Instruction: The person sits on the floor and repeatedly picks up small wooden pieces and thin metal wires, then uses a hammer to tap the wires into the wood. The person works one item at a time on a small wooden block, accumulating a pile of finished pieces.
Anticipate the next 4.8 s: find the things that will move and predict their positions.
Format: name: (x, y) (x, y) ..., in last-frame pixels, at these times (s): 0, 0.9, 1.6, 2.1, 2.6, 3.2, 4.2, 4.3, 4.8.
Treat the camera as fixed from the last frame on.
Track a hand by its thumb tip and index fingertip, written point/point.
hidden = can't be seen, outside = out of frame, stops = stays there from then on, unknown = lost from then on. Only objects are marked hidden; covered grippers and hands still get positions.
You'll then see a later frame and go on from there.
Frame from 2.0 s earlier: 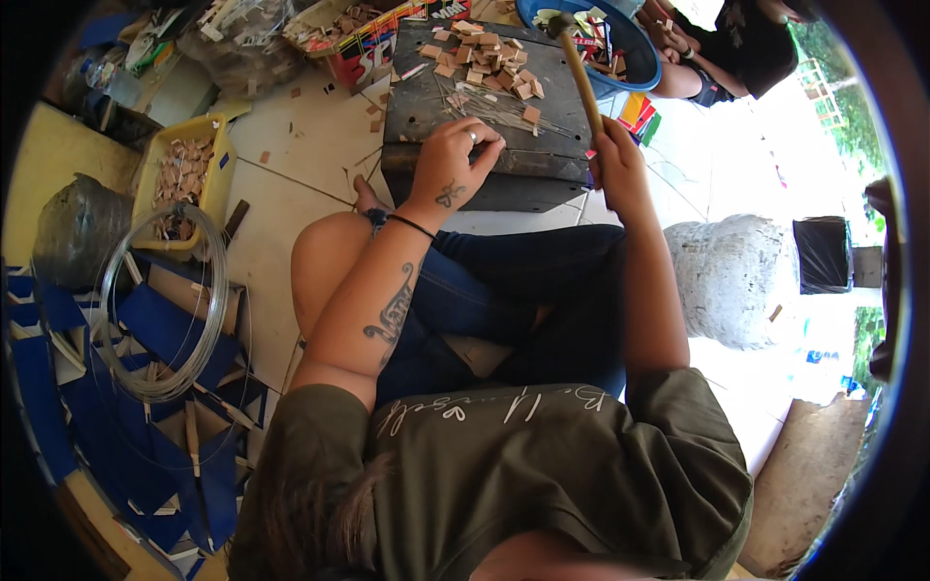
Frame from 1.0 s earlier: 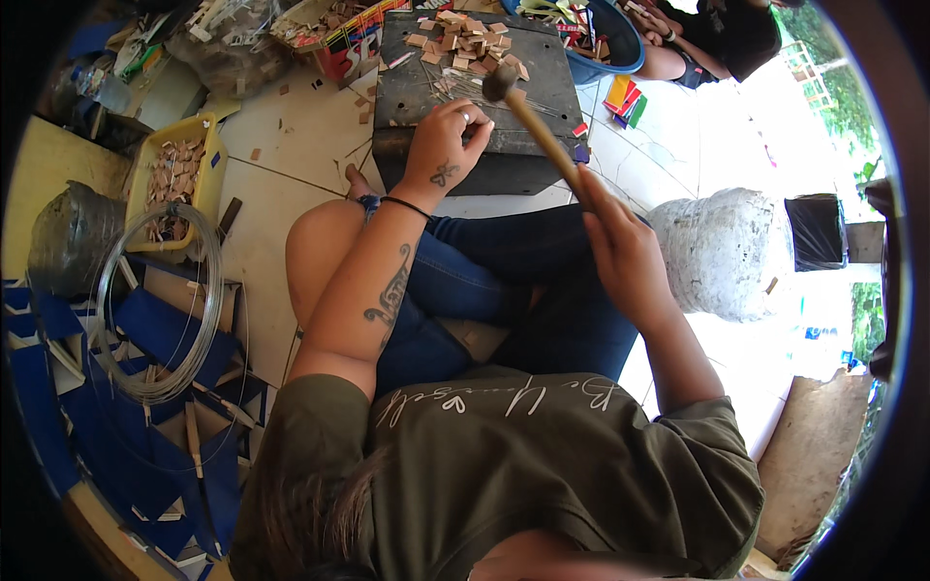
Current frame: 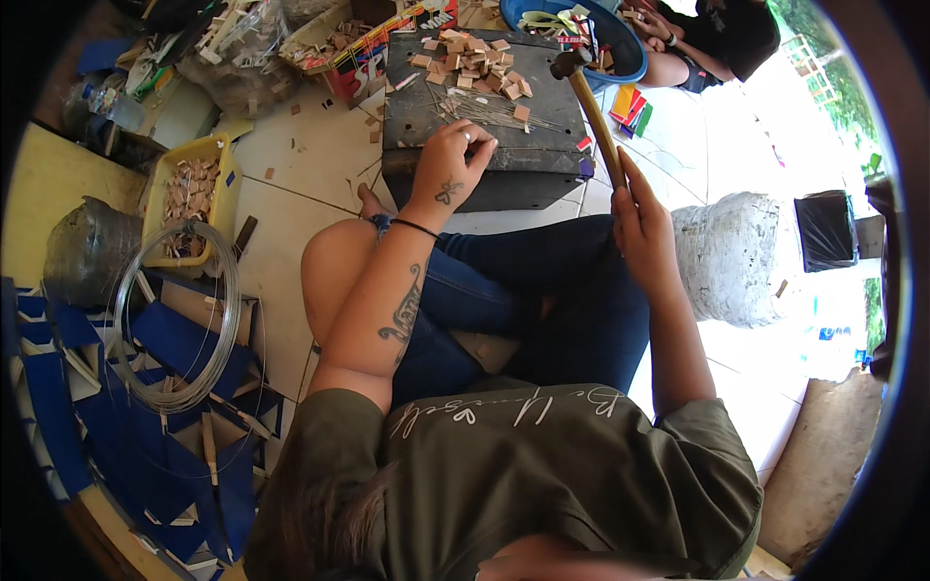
wooden-handled hammer: (594, 116) (537, 164) (559, 108) (554, 103) (546, 90) stops
small square wooden piece: hidden hidden hidden hidden hidden (494, 113) (499, 151) (498, 151) (495, 144)
left hand: (493, 145)/(487, 147) (491, 142)/(486, 146) (197, 139)/(189, 137) (246, 151)/(247, 158) (497, 110)/(505, 87) (496, 122)/(492, 112) (499, 156)/(492, 152) (500, 157)/(492, 152) (506, 148)/(498, 141)
right hand: (615, 197)/(617, 158) (587, 234)/(577, 182) (588, 145)/(597, 115) (573, 138)/(575, 117) (535, 128)/(537, 122) (541, 116)/(545, 110) (507, 142)/(513, 141) (507, 142)/(513, 141) (508, 138)/(517, 127)

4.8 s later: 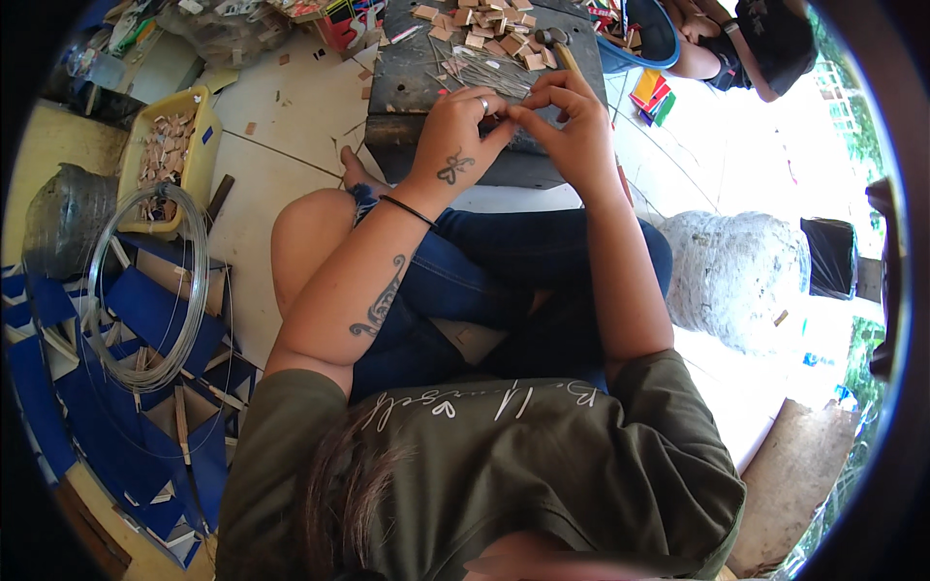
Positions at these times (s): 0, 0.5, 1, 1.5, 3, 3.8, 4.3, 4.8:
wooden-handled hammer: (568, 62) (588, 83) (585, 146) (581, 150) (582, 76) (571, 65) stops
small square wooden piece: (503, 116) (497, 119) (492, 119) (489, 120) (232, 78) hidden hidden hidden
small square wooden piece: hidden hidden hidden hidden hidden hidden (536, 47) (505, 116)
short thin metal wire: hidden hidden hidden hidden hidden hidden (544, 82) (529, 103)
left hand: (515, 123)/(506, 113) (518, 120)/(511, 122) (518, 117)/(510, 118) (517, 118)/(508, 119) (253, 68)/(247, 71) (518, 54)/(520, 25) (534, 56)/(538, 46) (505, 117)/(511, 100)
right hand: (519, 112)/(531, 100) (612, 145)/(617, 120) (632, 249)/(633, 194) (628, 248)/(626, 195) (597, 125)/(606, 102) (547, 107)/(556, 101) (558, 107)/(560, 99) (545, 98)/(535, 91)

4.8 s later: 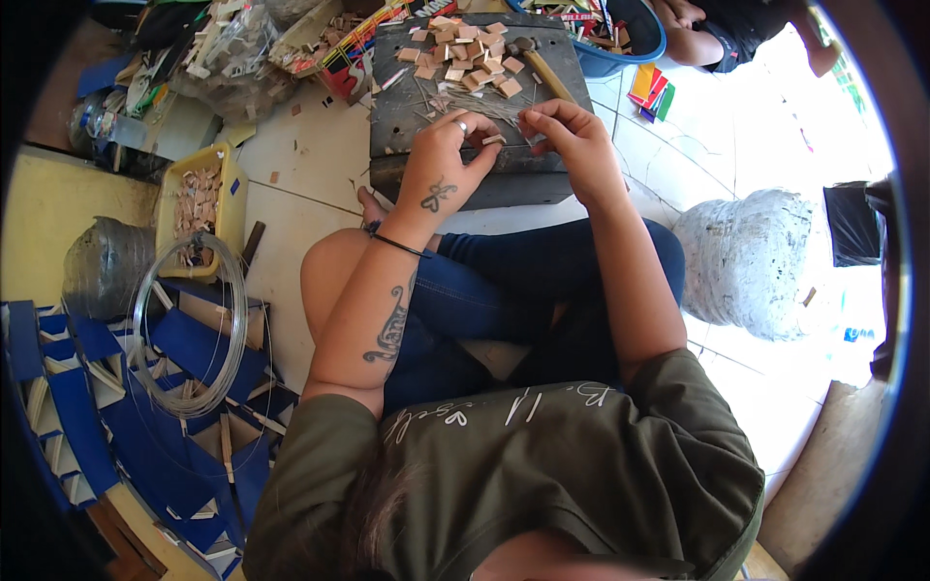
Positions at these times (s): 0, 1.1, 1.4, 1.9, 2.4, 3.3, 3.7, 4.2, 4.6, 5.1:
short thin metal wire: (514, 125) (511, 143) (508, 142) (513, 131) (527, 138) (513, 140) stops
left hand: (494, 142)/(496, 125) (501, 157)/(495, 144) stops
right hand: (527, 117)/(519, 112) (514, 133)/(519, 129) (510, 138)/(516, 133) (519, 128)/(524, 125) (527, 124)/(531, 119) (516, 137)/(519, 131) stops

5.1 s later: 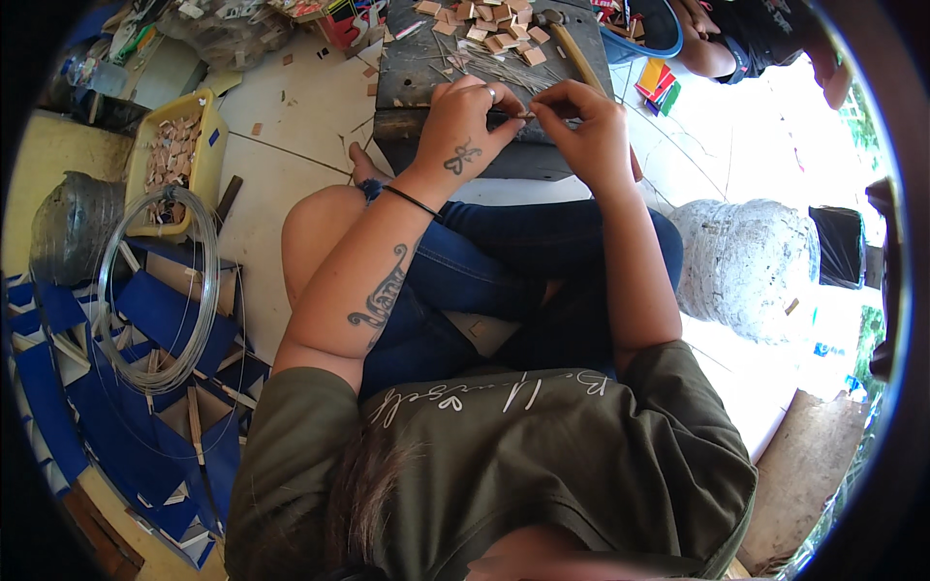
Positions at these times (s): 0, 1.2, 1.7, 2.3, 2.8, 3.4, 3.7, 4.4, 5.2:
wooden-handled hammer: (577, 57) (577, 57) (592, 62) (600, 153) (606, 146) (618, 137) (631, 142) (580, 164) (565, 149)
small square wooden piece: (525, 115) (519, 108) (512, 110) (511, 109) (509, 108) (510, 109) (500, 111) (478, 116) (474, 118)
short thin metal wire: (530, 110) (525, 104) hidden hidden hidden hidden hidden (506, 113) (502, 114)
left hand: (520, 123)/(517, 113) (533, 116)/(524, 110) (535, 113)/(524, 115) (533, 114)/(524, 115) (530, 112)/(521, 114) (531, 110)/(521, 113) (499, 107)/(488, 102) (495, 129)/(482, 118) (483, 125)/(473, 121)
right hand: (538, 107)/(540, 101) (534, 106)/(539, 99) (616, 116)/(621, 94) (638, 244)/(644, 187) (642, 242)/(649, 187) (636, 233)/(645, 184) (639, 233)/(648, 190) (606, 241)/(608, 200) (595, 228)/(594, 182)

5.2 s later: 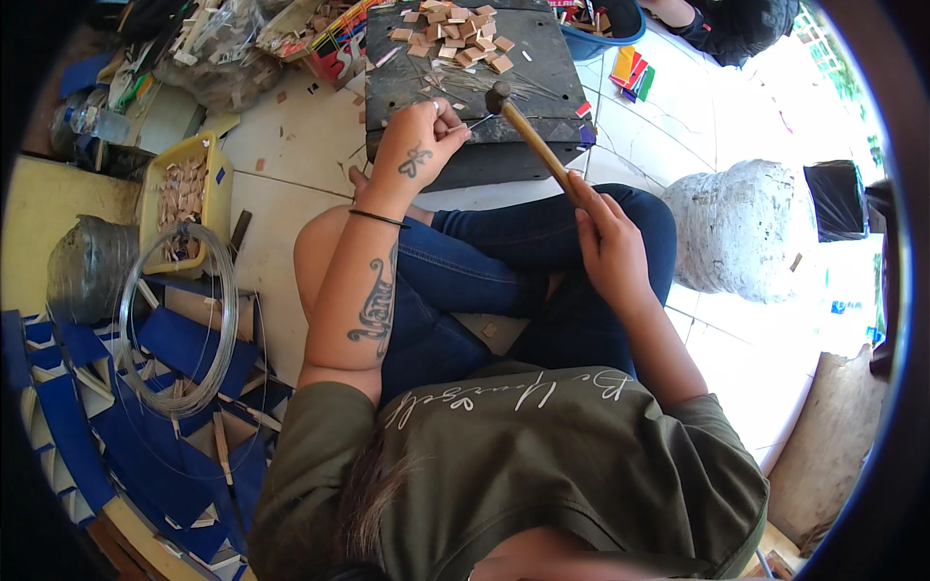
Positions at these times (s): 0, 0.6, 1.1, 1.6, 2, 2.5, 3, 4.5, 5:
wooden-handled hammer: (536, 141) (544, 133) (559, 132) (561, 141) (561, 136) (550, 145) (534, 151) (541, 120) (548, 118)
small square wooden piece: (456, 129) (459, 129) (459, 123) (493, 131) (493, 128) (460, 132) (457, 129) hidden hidden
left hand: (466, 134)/(456, 132) (467, 132)/(455, 131) (468, 129)/(455, 124) (487, 138)/(466, 122) (501, 130)/(484, 121) (464, 132)/(463, 123) (464, 132)/(460, 125) (487, 112)/(478, 116) (485, 115)/(478, 116)
right hand: (581, 212)/(573, 168) (584, 212)/(578, 168) (594, 206)/(591, 167) (598, 216)/(596, 178) (599, 213)/(597, 176) (591, 218)/(586, 179) (579, 221)/(571, 179) (604, 210)/(595, 160) (606, 198)/(597, 154)

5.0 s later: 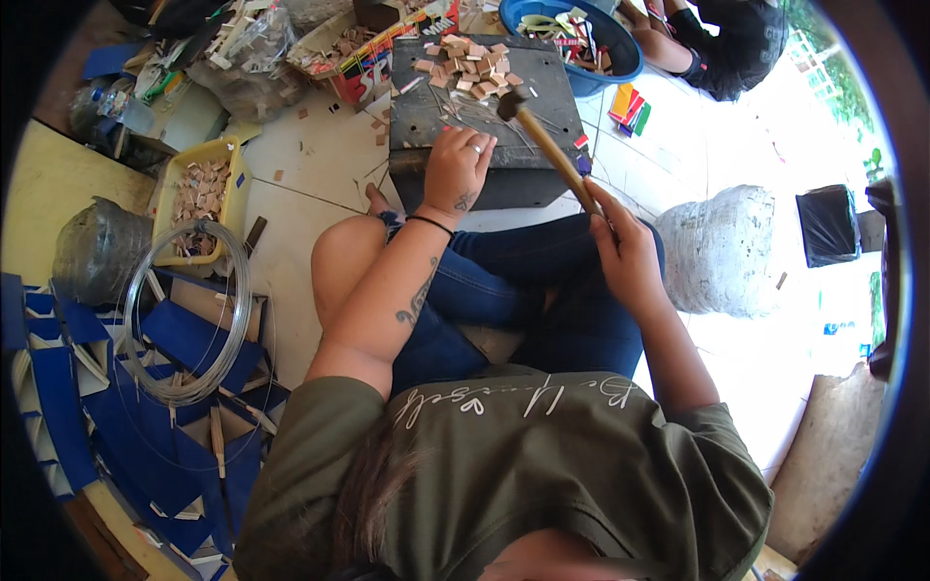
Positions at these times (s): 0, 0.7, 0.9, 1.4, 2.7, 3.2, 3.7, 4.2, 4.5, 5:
wooden-handled hammer: (549, 147) (563, 116) stops
small square wooden piece: hidden hidden hidden hidden hidden hidden (482, 92) (457, 83) (475, 101) (502, 144)
short thin metal wire: hidden hidden hidden hidden hidden hidden hidden (512, 97) (521, 112) (502, 113)
left hand: (494, 143)/(488, 144) (233, 140)/(248, 130) (261, 152)/(270, 149) outside outside (475, 82)/(462, 67) (477, 102)/(474, 85) (446, 85)/(448, 75) (471, 109)/(470, 91) (498, 150)/(495, 135)
right hand: (598, 218)/(591, 179) (596, 156)/(608, 122) (608, 152)/(621, 120) (622, 162)/(638, 145) (614, 175)/(619, 174) (506, 139)/(515, 122) (521, 126)/(524, 124) (522, 94)/(523, 93) (531, 105)/(528, 101) (514, 118)/(517, 115)

